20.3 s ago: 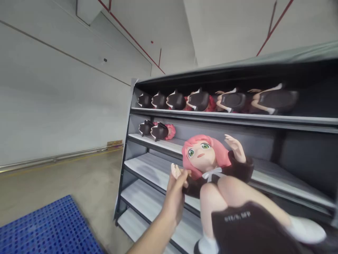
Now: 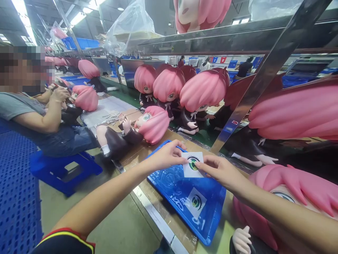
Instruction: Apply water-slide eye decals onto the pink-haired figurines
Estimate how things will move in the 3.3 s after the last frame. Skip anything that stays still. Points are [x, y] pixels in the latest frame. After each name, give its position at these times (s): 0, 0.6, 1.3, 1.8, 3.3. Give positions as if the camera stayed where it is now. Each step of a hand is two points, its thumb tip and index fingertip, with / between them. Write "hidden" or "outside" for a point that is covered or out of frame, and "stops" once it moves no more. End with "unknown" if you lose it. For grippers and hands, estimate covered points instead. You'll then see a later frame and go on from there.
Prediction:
green eye decal on white paper: [193, 164] [199, 161] [209, 166] [232, 173] outside
left hand: [189, 162]/[185, 151] [195, 159]/[187, 148] [210, 156]/[197, 147] [226, 163]/[211, 151] outside
right hand: [192, 162]/[196, 169] [200, 161]/[201, 166] [213, 168]/[213, 171] [242, 176]/[241, 185] outside

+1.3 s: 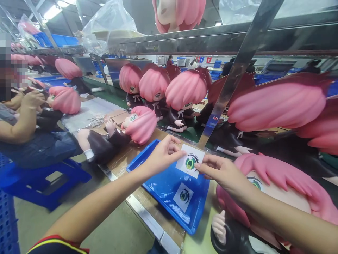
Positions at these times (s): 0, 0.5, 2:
green eye decal on white paper: [190, 162] [209, 166] [313, 214]
left hand: [190, 152]/[180, 145] [202, 157]/[191, 147] [308, 228]/[307, 190]
right hand: [192, 162]/[195, 166] [215, 167]/[217, 176] [314, 211]/outside

